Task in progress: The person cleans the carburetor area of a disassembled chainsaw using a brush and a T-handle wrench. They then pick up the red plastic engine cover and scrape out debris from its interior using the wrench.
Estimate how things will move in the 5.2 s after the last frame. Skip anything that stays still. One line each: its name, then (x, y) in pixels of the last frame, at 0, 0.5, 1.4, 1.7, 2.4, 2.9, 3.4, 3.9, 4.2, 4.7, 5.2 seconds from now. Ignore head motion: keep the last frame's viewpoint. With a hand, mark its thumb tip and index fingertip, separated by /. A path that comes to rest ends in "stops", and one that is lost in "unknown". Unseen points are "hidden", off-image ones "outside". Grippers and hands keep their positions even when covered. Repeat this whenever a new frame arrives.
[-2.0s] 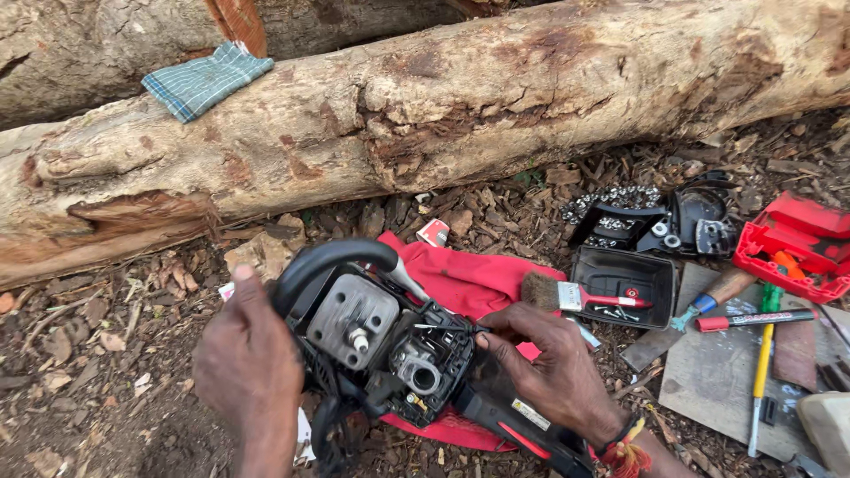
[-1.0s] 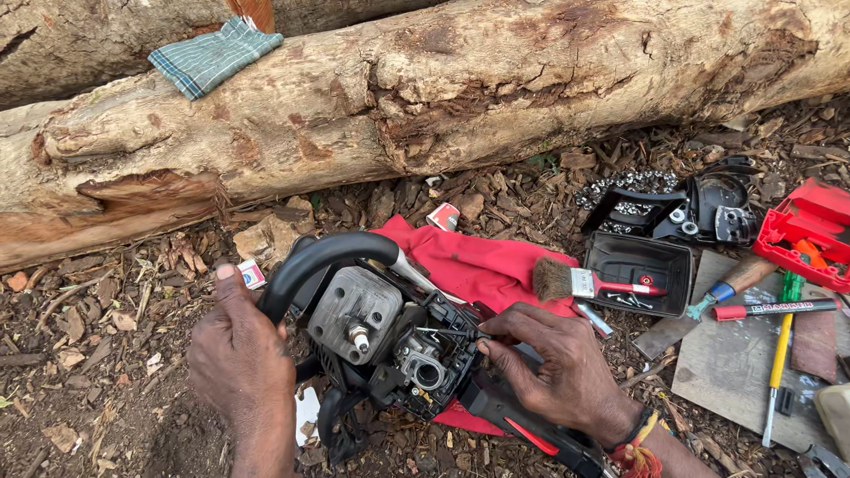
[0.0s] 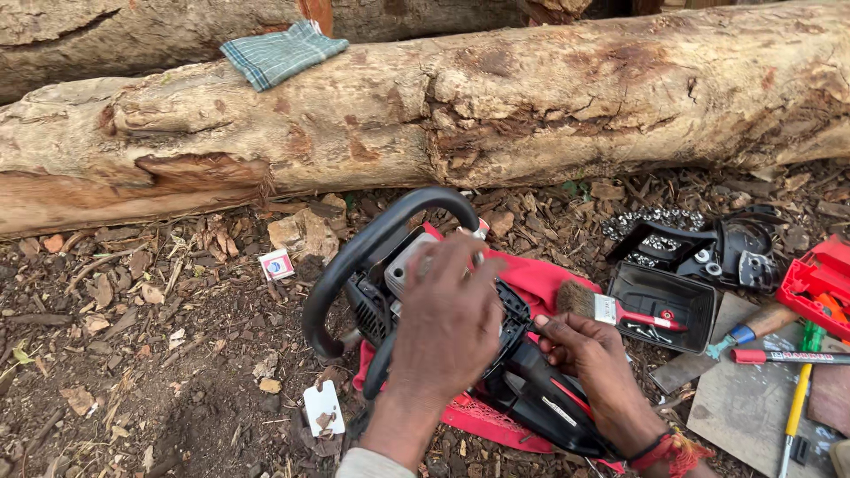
red-handled paintbrush: (607, 309) (607, 309) (607, 309) (607, 309) (606, 311) (600, 311) (738, 274) (756, 292) outside (760, 309) (745, 318)
black tray-shaped filter cover: (661, 305) (661, 305) (661, 305) (661, 305) (661, 305) (661, 305) (661, 305) (668, 306) (711, 325) (660, 366) (640, 322)
left hand: (489, 294)/(491, 269) (428, 242)/(435, 246) (447, 249)/(444, 265) (451, 250)/(446, 267) (466, 255)/(457, 270) (472, 258)/(463, 269) (473, 257)/(462, 271) (508, 259)/(504, 260) (643, 346)/(603, 299) (628, 379)/(606, 351) (593, 346)/(590, 336)
right hand: (542, 322)/(543, 339) (541, 322)/(544, 337) (554, 326)/(542, 336) (561, 318)/(546, 327) (646, 350)/(646, 319) (622, 327)/(624, 296) (693, 298)/(743, 315) (709, 328)/(735, 335) (771, 345)/(819, 365) (702, 360)/(746, 368) (687, 348)/(714, 355)

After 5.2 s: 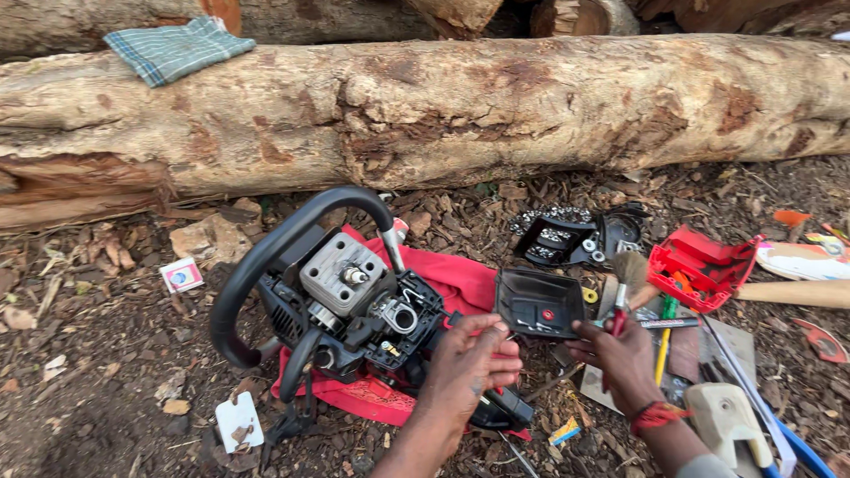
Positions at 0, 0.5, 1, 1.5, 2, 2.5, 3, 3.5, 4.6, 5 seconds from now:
red-handled paintbrush: (622, 295) (692, 261) (757, 287) (791, 309) (672, 276) (545, 343) (563, 410) stops
black tray-shaped filter cover: (539, 304) (529, 284) stops
red plastic engine cover: (700, 268) (700, 268) (710, 263) (709, 262) (555, 211) (371, 249) (395, 253) (418, 260) (366, 261) (327, 235)
silver T-handle socket wrench: (511, 335) (511, 335) (511, 335) (511, 335) (511, 335) (511, 335) (511, 335) (511, 335) (509, 356) (496, 348)
left hand: (501, 328)/(500, 321) (484, 336)/(491, 337) (493, 347)/(499, 353) (493, 346)/(501, 353) (479, 289)/(487, 280) (343, 251)/(367, 223) (361, 254)/(381, 224) (386, 254)/(405, 233) (321, 236)/(333, 250) (278, 232)/(281, 227)
right hand: (581, 325)/(601, 329) (653, 291)/(668, 301) (700, 282)/(725, 296) (718, 287)/(739, 297) (627, 285)/(627, 294) (554, 370)/(568, 384) (530, 335)/(520, 312) (514, 342)/(515, 326) (509, 360)/(510, 343) (504, 354)/(506, 338)

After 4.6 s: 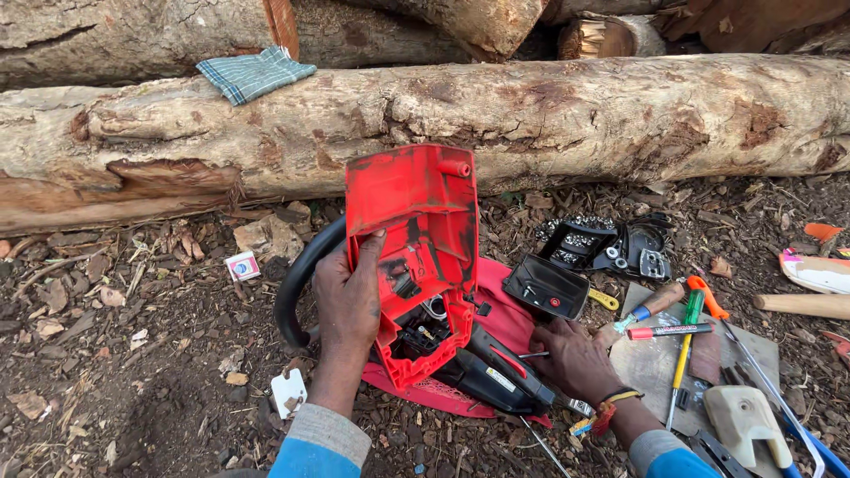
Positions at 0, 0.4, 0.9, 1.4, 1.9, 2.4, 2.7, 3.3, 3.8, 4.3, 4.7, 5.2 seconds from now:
black chainsaw body: (432, 339) (432, 339) (432, 339) (427, 306) (453, 298) (415, 279) stops
red plastic engine cover: (414, 252) (385, 226) (399, 235) (358, 238) (406, 225) (485, 310) (525, 355) (522, 347) (521, 347) (519, 355) stops
silver T-handle socket wrench: (535, 355) (523, 347) (571, 330) (567, 316) (584, 305) (647, 356) (723, 312) (640, 342) (622, 342) (611, 335) (620, 332) (623, 331)
left hand: (375, 232)/(382, 246) (343, 225)/(342, 224) (362, 229)/(347, 218) (311, 227)/(325, 223) (365, 228)/(365, 217) (440, 290)/(444, 259) (487, 324)/(499, 314) (481, 326)/(497, 331) (478, 300)/(507, 309) (484, 298)/(532, 310) (477, 291)/(523, 304) (474, 287)/(523, 301)
right hand: (535, 360)/(536, 344) (531, 354)/(532, 339) (581, 353)/(585, 352) (547, 360)/(568, 350) (551, 334)/(575, 333) (648, 321)/(634, 294) (660, 327)/(644, 286) (592, 330)/(571, 329) (578, 338)/(577, 336) (578, 335)/(572, 336) (587, 331)/(582, 332) (584, 333)/(580, 327)

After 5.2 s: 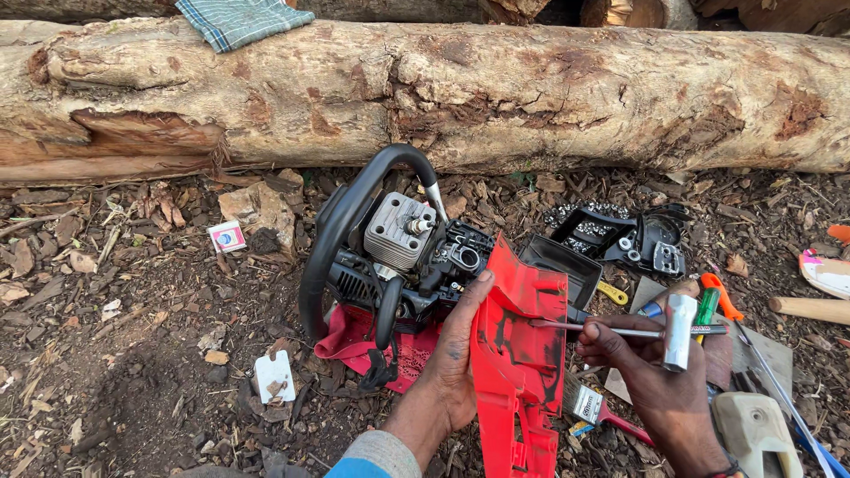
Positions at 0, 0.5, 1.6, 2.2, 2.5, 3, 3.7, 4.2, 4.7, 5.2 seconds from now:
silver T-handle socket wrench: (640, 333) (625, 336) (623, 341) (623, 357) (640, 352) (636, 348) (639, 347) (643, 347) (633, 351) (640, 361)
left hand: (479, 275)/(530, 293) (485, 284)/(532, 299) (496, 289)/(537, 307) (497, 287)/(539, 304) (489, 275)/(537, 298) (506, 287)/(543, 305) (502, 278)/(542, 296) (499, 279)/(545, 298) (508, 285)/(541, 297) (489, 267)/(552, 299)
right hand: (594, 331)/(589, 323) (581, 334)/(576, 327) (570, 337)/(564, 329) (563, 347)/(558, 340) (577, 343)/(572, 336) (576, 341)/(570, 340) (582, 340)/(575, 336) (579, 337)/(571, 336) (573, 342)/(568, 337) (572, 355)/(569, 340)

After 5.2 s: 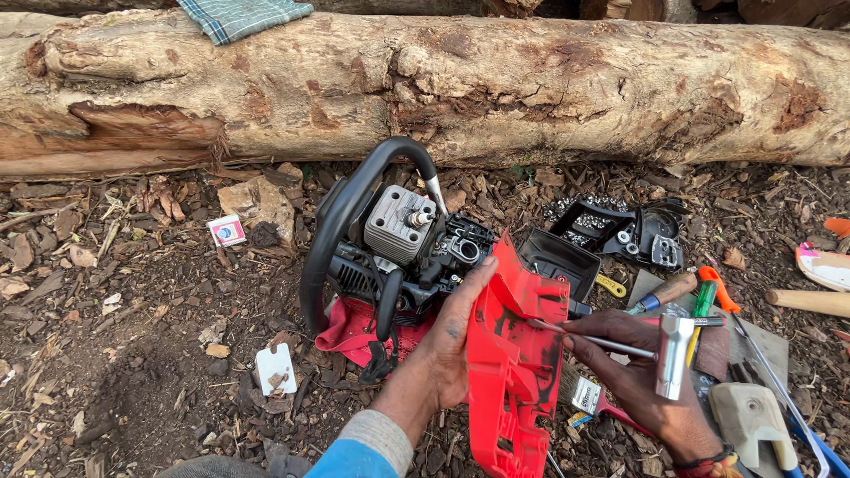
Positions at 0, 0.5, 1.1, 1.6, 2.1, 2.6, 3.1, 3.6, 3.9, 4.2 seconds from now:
red plastic engine cover: (514, 356) (505, 358) (503, 367) (553, 261) (529, 278) (504, 273) (513, 272) (506, 269) stops
silver T-handle socket wrench: (637, 351) (666, 333) (654, 320) (675, 322) (673, 318) (593, 343) (552, 354) stops
left hand: (487, 258)/(550, 289) (479, 258)/(534, 286) (484, 266)/(538, 308) (421, 236)/(523, 265) (519, 291)/(522, 275) (481, 262)/(487, 273) (497, 273)/(499, 278) (493, 270)/(493, 276) stops
right hand: (570, 345)/(567, 331) (608, 335)/(610, 329) (635, 324)/(626, 331) (631, 310)/(627, 306) (642, 300)/(627, 291) (580, 338)/(583, 321) (543, 354)/(547, 339) (542, 362)/(546, 341) (545, 360)/(549, 336) (545, 356)/(549, 333)

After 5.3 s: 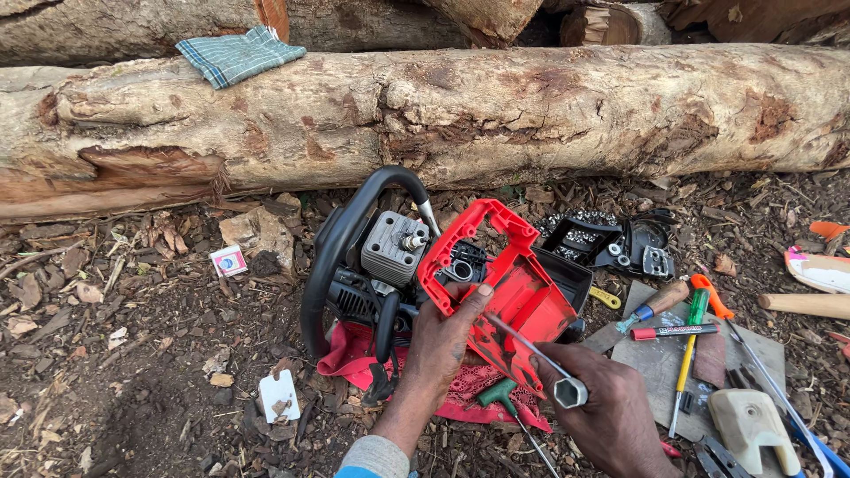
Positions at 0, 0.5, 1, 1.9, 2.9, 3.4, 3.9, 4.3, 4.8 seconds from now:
silver T-handle socket wrench: (547, 362) (561, 360) (733, 319) (586, 338) (565, 344) (569, 343) (574, 339) (571, 348) (563, 350)
right hand: (541, 367)/(544, 348) (551, 363)/(550, 351) (753, 308)/(721, 295) (570, 336)/(563, 344) (558, 346)/(552, 350) (564, 341)/(557, 344) (560, 344)/(558, 341) (556, 350)/(557, 345) (557, 356)/(558, 343)

